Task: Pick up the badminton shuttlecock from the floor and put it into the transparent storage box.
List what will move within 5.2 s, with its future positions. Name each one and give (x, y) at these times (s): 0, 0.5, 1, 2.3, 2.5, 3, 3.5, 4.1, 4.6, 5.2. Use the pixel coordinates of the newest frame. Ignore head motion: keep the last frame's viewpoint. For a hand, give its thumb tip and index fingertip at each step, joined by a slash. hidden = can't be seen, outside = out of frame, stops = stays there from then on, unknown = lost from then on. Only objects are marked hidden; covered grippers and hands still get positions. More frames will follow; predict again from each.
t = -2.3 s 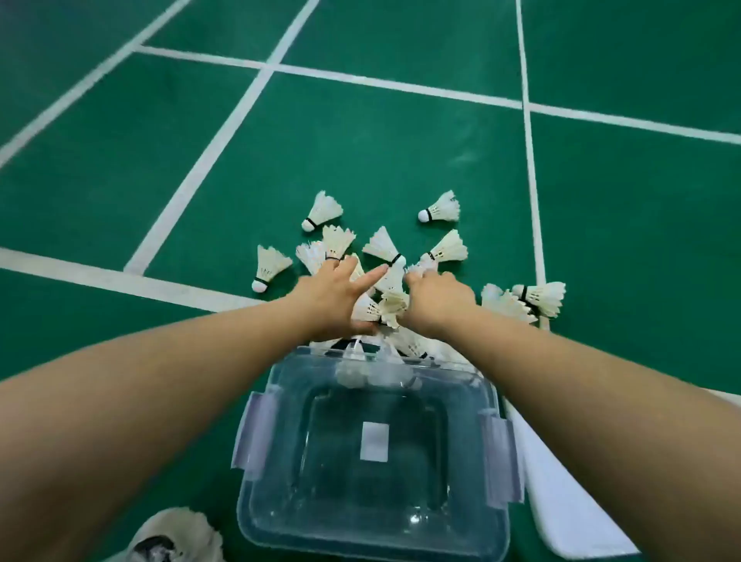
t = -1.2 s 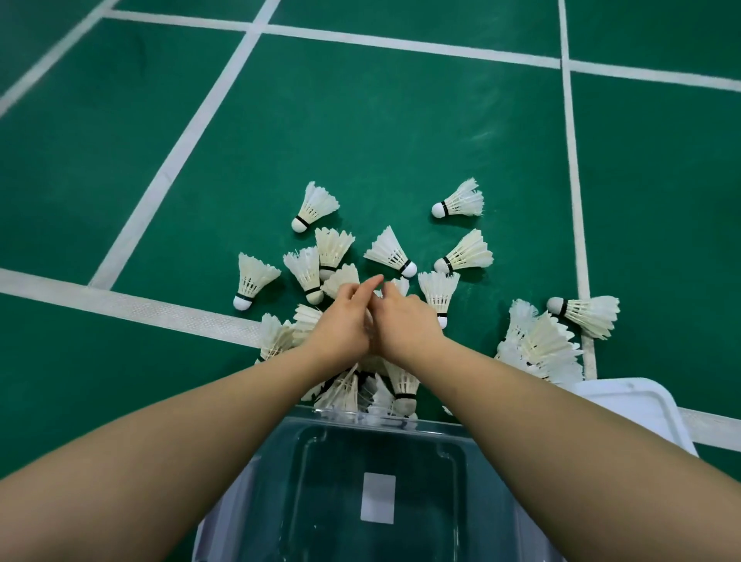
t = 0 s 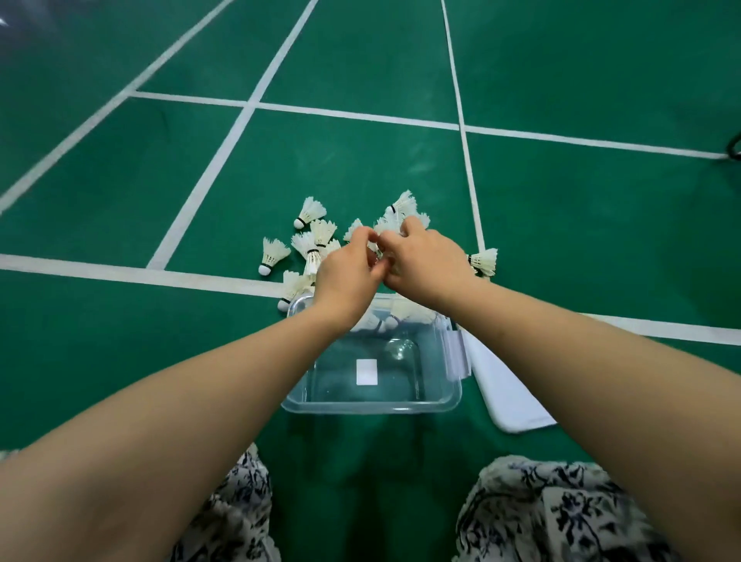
white feather shuttlecock: (388, 226) (398, 270) (402, 352) stops
white feather shuttlecock: hidden (421, 273) (445, 275) (397, 309) (385, 320) (354, 342) (362, 349) (369, 356) stops
cream feather shuttlecock: hidden (420, 303) (448, 295) (415, 322) (406, 337) (425, 316) (429, 316) (431, 317) (405, 325) (402, 328)
left hand: (385, 254)/(377, 241) (407, 303)/(402, 312) (385, 339)/(386, 343) (392, 321)/(393, 286) (383, 324)/(376, 314) (351, 339)/(343, 334) (366, 349)/(362, 350) (373, 330)/(371, 328) (381, 336)/(397, 299) (387, 345)/(387, 338)
right hand: (382, 264)/(382, 241) (393, 329)/(406, 286) (418, 310)/(441, 270) (400, 347)/(399, 295) (389, 364)/(384, 303) (399, 333)/(418, 274) (404, 327)/(424, 277) (405, 333)/(423, 279) (378, 359)/(393, 274) (375, 362)/(388, 286)

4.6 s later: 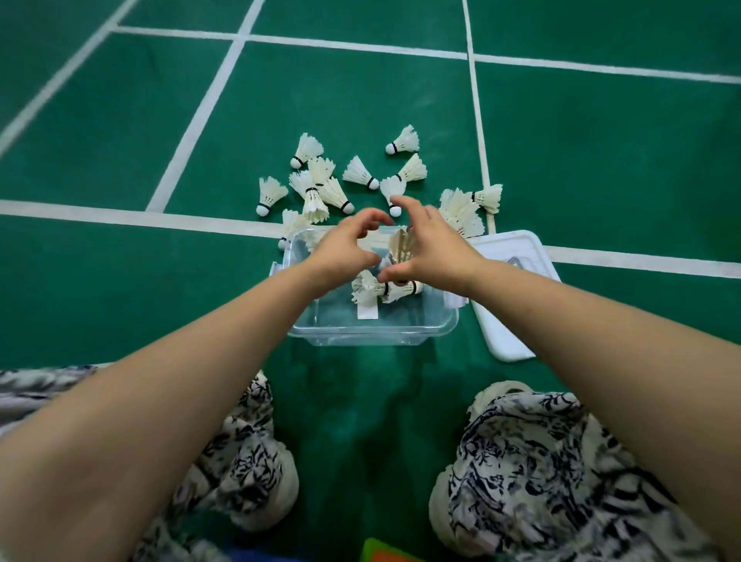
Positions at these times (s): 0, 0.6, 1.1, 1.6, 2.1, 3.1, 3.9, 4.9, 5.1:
cream feather shuttlecock: (401, 246) (398, 250) (334, 264) (343, 279) (357, 282) hidden (361, 285) stops
cream feather shuttlecock: (459, 209) (459, 209) (459, 209) (459, 209) (459, 209) (459, 209) (451, 207) (483, 169) (470, 165)
left hand: (377, 258)/(393, 222) (383, 267)/(384, 261) (323, 255)/(319, 260) (336, 278)/(335, 278) (350, 270)/(340, 278) (422, 185)/(417, 181) (409, 185)/(412, 175) (409, 180)/(416, 163) (412, 178)/(411, 159)
right hand: (374, 279)/(389, 196) (371, 281)/(384, 209) (383, 257)/(410, 205) (416, 243)/(426, 224) (427, 242)/(432, 227) (456, 210)/(485, 185) (436, 208)/(450, 190) (471, 157)/(474, 139) (458, 155)/(462, 134)

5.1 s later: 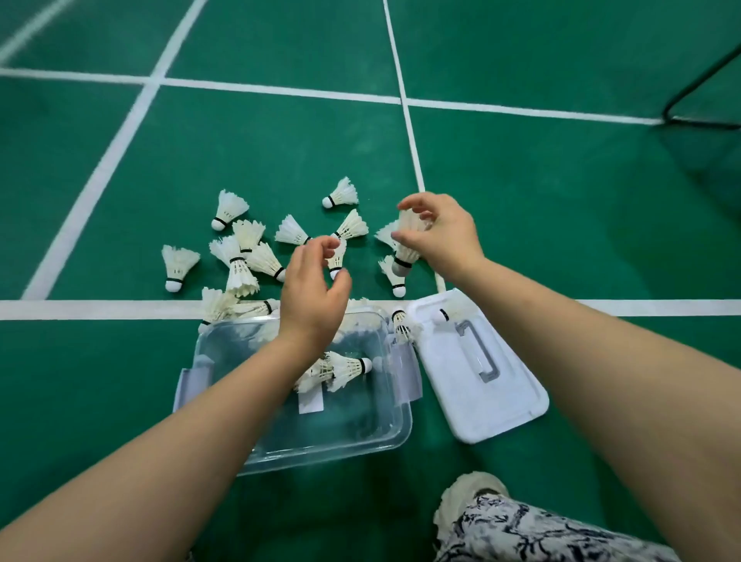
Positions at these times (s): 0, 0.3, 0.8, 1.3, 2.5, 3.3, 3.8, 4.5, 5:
cream feather shuttlecock: (408, 241) (349, 299) (307, 342) (244, 376) (274, 374) hidden hidden hidden hidden
white feather shuttlecock: (404, 326) (404, 326) (404, 326) (404, 326) (404, 326) (404, 326) (404, 326) (404, 324) (381, 279)
white feather shuttlecock: (456, 309) (456, 309) (456, 309) (456, 309) (456, 309) (456, 309) (439, 308) (418, 307) (405, 285)
left hand: (340, 267)/(338, 243) (348, 284)/(319, 252) (304, 318)/(299, 325) (245, 355)/(237, 362) (271, 355)/(255, 334) (358, 284)/(348, 260) (345, 288)/(328, 265) (335, 293)/(324, 268) (331, 294)/(323, 268)
right hand: (392, 232)/(395, 208) (333, 296)/(326, 245) (279, 351)/(284, 272) (343, 277)/(354, 266) (388, 292)/(396, 284) (422, 310)/(457, 277) (392, 343)/(406, 294) (419, 314)/(415, 313) (383, 279)/(394, 236)

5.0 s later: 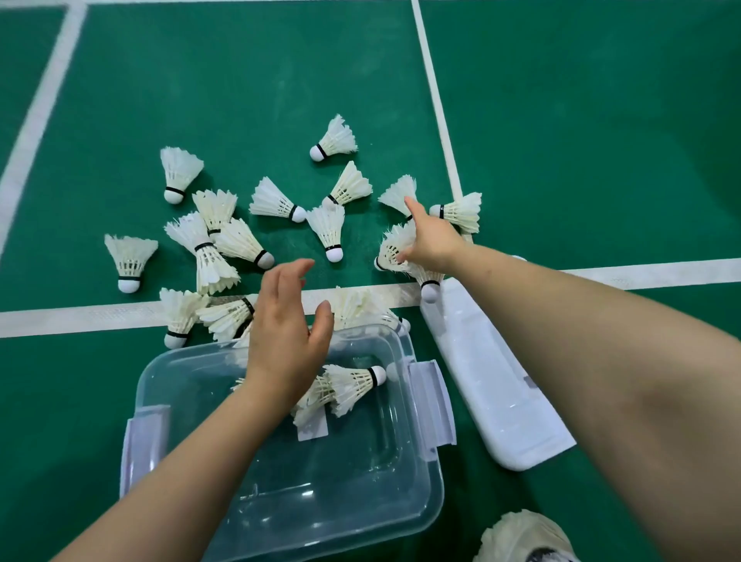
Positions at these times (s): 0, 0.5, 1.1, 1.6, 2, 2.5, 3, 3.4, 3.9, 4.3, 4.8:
white feather shuttlecock: (394, 257) (395, 268) (351, 292) (194, 433) (165, 448) (189, 403) (227, 390) (237, 392) (239, 397) (231, 410) (219, 423)
white feather shuttlecock: (399, 236) (402, 239) (359, 224) (194, 386) (214, 371) (255, 366) (274, 369) (272, 371) (276, 378) (260, 394) (238, 450)
white feather shuttlecock: (427, 278) (432, 292) (426, 392) outside outside (282, 546) (308, 538) (304, 537) (313, 539) (305, 558) outside
left hand: (321, 301)/(309, 262) (321, 300)/(309, 260) (329, 347)/(354, 269) (209, 454)/(171, 466) (166, 459)/(142, 460) (167, 434)/(179, 385) (197, 420)/(213, 402) (223, 411)/(228, 391) (271, 418)/(235, 381) (261, 416)/(198, 361) (223, 429)/(203, 368)
right hand: (396, 258)/(408, 196) (400, 263)/(412, 252) (349, 267)/(378, 244) (190, 401)/(247, 388) (222, 370)/(271, 378) (254, 369)/(300, 372) (267, 382)/(313, 382) (268, 379)/(314, 380) (275, 388)/(318, 387) (264, 403)/(302, 397) (250, 449)/(290, 440)

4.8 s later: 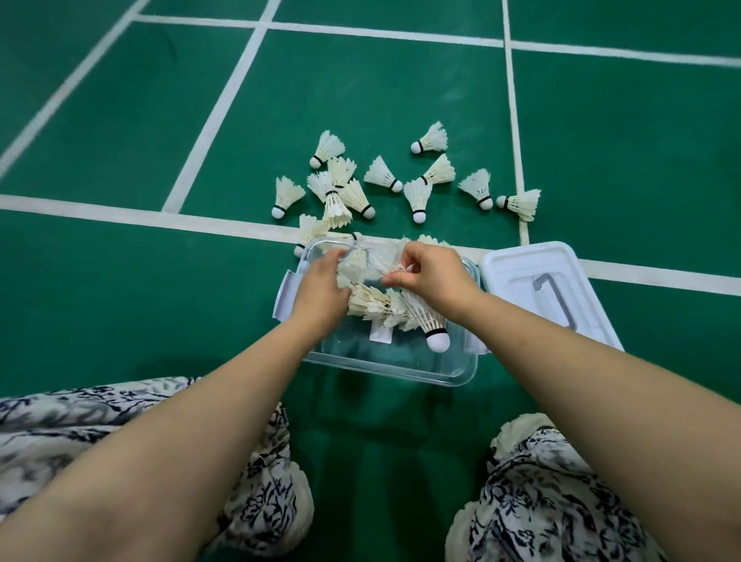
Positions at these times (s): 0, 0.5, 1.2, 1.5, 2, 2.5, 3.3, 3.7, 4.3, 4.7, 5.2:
white feather shuttlecock: (345, 284) (348, 296) (343, 301) (341, 304) stops
white feather shuttlecock: (389, 257) (409, 258) (403, 265) (408, 268) (414, 340) (420, 359) stops
white feather shuttlecock: (428, 321) (442, 319) (441, 320) (451, 324) (458, 305) (463, 302) (446, 303) (431, 309) (383, 326) (386, 342) (391, 354)
left hand: (350, 285)/(344, 246) (353, 306)/(342, 286) (414, 290)/(414, 247) (406, 286)/(391, 280) (410, 344)/(400, 337) (401, 367)/(398, 358) (424, 287)/(424, 269) (417, 282)/(415, 281) (376, 321)/(371, 321) (377, 335)/(373, 334) (380, 352)/(379, 355)
right hand: (378, 282)/(409, 271) (397, 279)/(427, 274) (394, 276)/(423, 271) (402, 277)/(418, 258) (434, 246)/(452, 231) (443, 245)/(460, 235) (421, 244)/(431, 236) (400, 242)/(406, 239) (420, 246)/(417, 257) (429, 243)/(424, 256) (447, 247)/(442, 257)

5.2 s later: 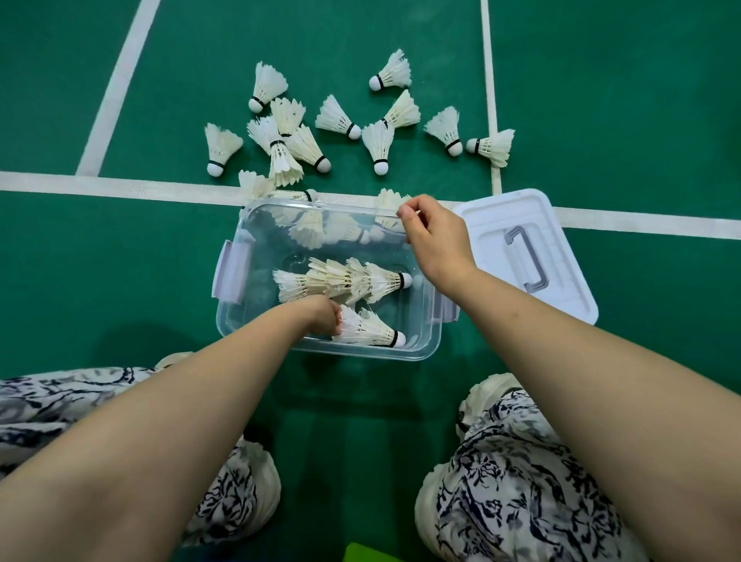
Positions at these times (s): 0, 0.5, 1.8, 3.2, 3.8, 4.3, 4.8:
cream feather shuttlecock: (388, 210) (388, 210) (388, 190) (300, 292) (314, 315) (337, 322) (334, 322)
left hand: (340, 324)/(339, 327) (325, 306)/(324, 298) (325, 175)/(333, 174) (288, 276)/(283, 274) (292, 306)/(295, 315) (323, 315)/(319, 315) (329, 301)/(324, 291)
right hand: (404, 204)/(400, 216) (458, 160)/(458, 164) (387, 205)/(397, 193) (337, 238)/(341, 208) (338, 235)/(346, 214) (347, 239)/(354, 218) (332, 247)/(340, 214)

